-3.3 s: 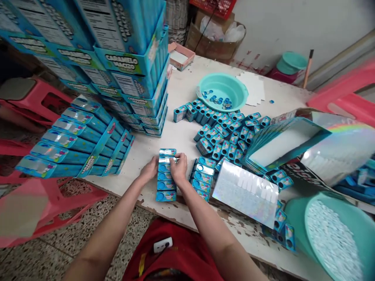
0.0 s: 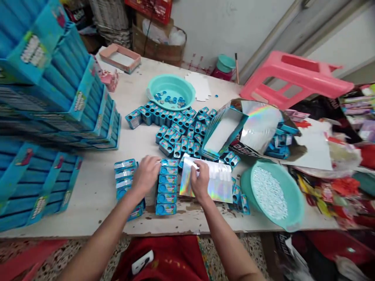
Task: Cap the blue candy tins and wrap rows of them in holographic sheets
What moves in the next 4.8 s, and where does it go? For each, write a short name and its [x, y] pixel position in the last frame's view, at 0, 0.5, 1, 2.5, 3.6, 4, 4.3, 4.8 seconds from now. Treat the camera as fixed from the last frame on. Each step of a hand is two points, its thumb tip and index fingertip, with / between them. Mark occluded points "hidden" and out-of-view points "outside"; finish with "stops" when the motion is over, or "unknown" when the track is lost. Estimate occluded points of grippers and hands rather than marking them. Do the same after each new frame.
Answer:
small holographic sticker strip: hidden hidden hidden [195, 160] [187, 171] [156, 190] [131, 227] [123, 194]
left hand: [159, 164]/[160, 161] [188, 167]/[190, 158] [188, 167]/[190, 158] [188, 167]/[190, 158] [187, 175]/[186, 175] [154, 193]/[155, 197] [129, 226]/[132, 228] [113, 198]/[114, 195]
right hand: [193, 168]/[191, 162] [197, 162]/[196, 157] [196, 164]/[196, 160] [195, 159]/[197, 160] [192, 167]/[190, 174] [159, 189]/[158, 188] [133, 221]/[133, 225] [125, 195]/[125, 196]

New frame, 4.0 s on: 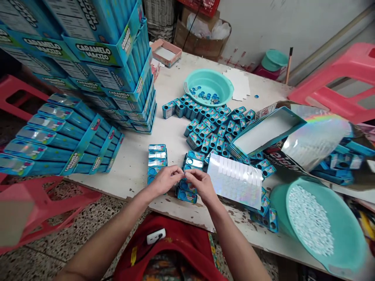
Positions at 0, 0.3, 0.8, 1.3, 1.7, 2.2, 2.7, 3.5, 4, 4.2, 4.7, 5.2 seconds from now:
small holographic sticker strip: [185, 173] [159, 198] [154, 171] stops
small holographic sticker strip: hidden hidden hidden hidden hidden hidden [221, 160] [160, 182] [155, 180] stops
left hand: [184, 175]/[183, 179] [157, 196]/[159, 199] [146, 171]/[147, 169] [149, 170]/[149, 168] [147, 172]/[151, 169] [212, 158]/[214, 151] [215, 158]/[217, 152] [160, 182]/[160, 182] [147, 181]/[146, 179] [149, 180]/[149, 180] [154, 166]/[154, 165] [212, 160]/[210, 153]
right hand: [189, 173]/[186, 173] [161, 194]/[160, 198] [155, 171]/[155, 173] [160, 170]/[162, 167] [159, 170]/[159, 168] [222, 159]/[222, 152] [223, 161]/[220, 161] [168, 179]/[169, 179] [158, 179]/[158, 180] [159, 178]/[163, 179] [195, 173]/[193, 167] [215, 160]/[213, 155]

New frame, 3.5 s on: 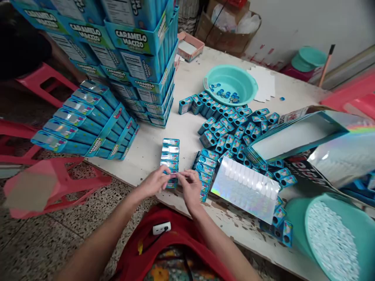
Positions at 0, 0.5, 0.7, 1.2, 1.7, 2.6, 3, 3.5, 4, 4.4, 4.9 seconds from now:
small holographic sticker strip: hidden hidden hidden hidden [229, 157] [240, 166] [190, 180] [172, 179] [177, 182] [179, 187] [180, 192]
left hand: [173, 175]/[173, 176] [159, 172]/[159, 171] [161, 172]/[161, 172] [167, 159]/[167, 158] [226, 160]/[225, 154] [237, 159]/[236, 156] [190, 181]/[187, 183] [167, 190]/[170, 179] [170, 182]/[170, 184] [168, 184]/[173, 191] [173, 196]/[171, 200]
right hand: [181, 174]/[181, 174] [170, 172]/[170, 173] [171, 172]/[174, 173] [210, 171]/[208, 165] [230, 161]/[228, 156] [249, 169]/[247, 169] [197, 180]/[197, 181] [181, 178]/[182, 179] [185, 180]/[187, 182] [190, 184]/[192, 185] [190, 186]/[192, 188]

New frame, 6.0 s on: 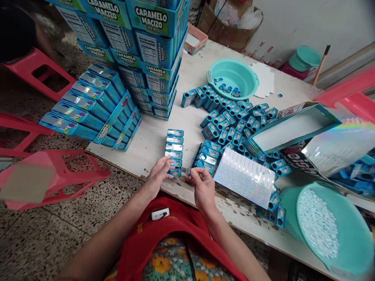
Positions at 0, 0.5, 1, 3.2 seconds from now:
display tray of blue candy tins: [174, 153] [174, 153] [174, 153] [24, 73]
small holographic sticker strip: [185, 171] [172, 179] [168, 173] hidden
left hand: [167, 161]/[171, 157] [170, 179]/[168, 181] [161, 172]/[162, 169] outside/[24, 61]
right hand: [193, 170]/[193, 172] [179, 176]/[180, 179] [173, 172]/[174, 173] [39, 67]/[89, 76]

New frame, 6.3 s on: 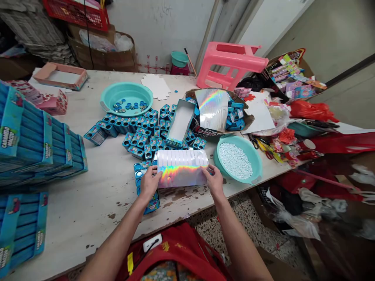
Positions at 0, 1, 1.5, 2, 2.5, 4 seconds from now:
holographic sticker sheet: [182, 168] [191, 197] [232, 216] [230, 213] [229, 186] [200, 186]
left hand: [162, 171]/[159, 168] [159, 200]/[158, 195] [191, 196]/[190, 197] [199, 209]/[197, 204] [200, 211]/[209, 199] [167, 169]/[165, 172]

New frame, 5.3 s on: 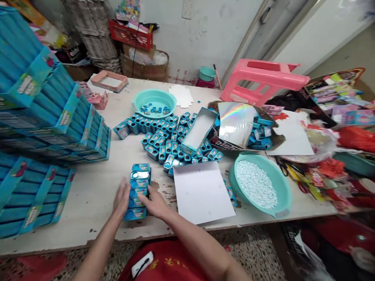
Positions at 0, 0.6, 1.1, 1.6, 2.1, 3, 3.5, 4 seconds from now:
holographic sticker sheet: [202, 192] [202, 192] [190, 187] [192, 181] stops
small holographic sticker strip: hidden hidden hidden hidden [211, 161] [193, 171] [137, 166] [140, 168]
right hand: [144, 192]/[145, 183] [206, 183]/[207, 172] [212, 160]/[211, 159] [213, 155]/[211, 155] [213, 161]/[211, 158] [197, 170]/[198, 172] [141, 165]/[142, 167] [144, 167]/[148, 164]

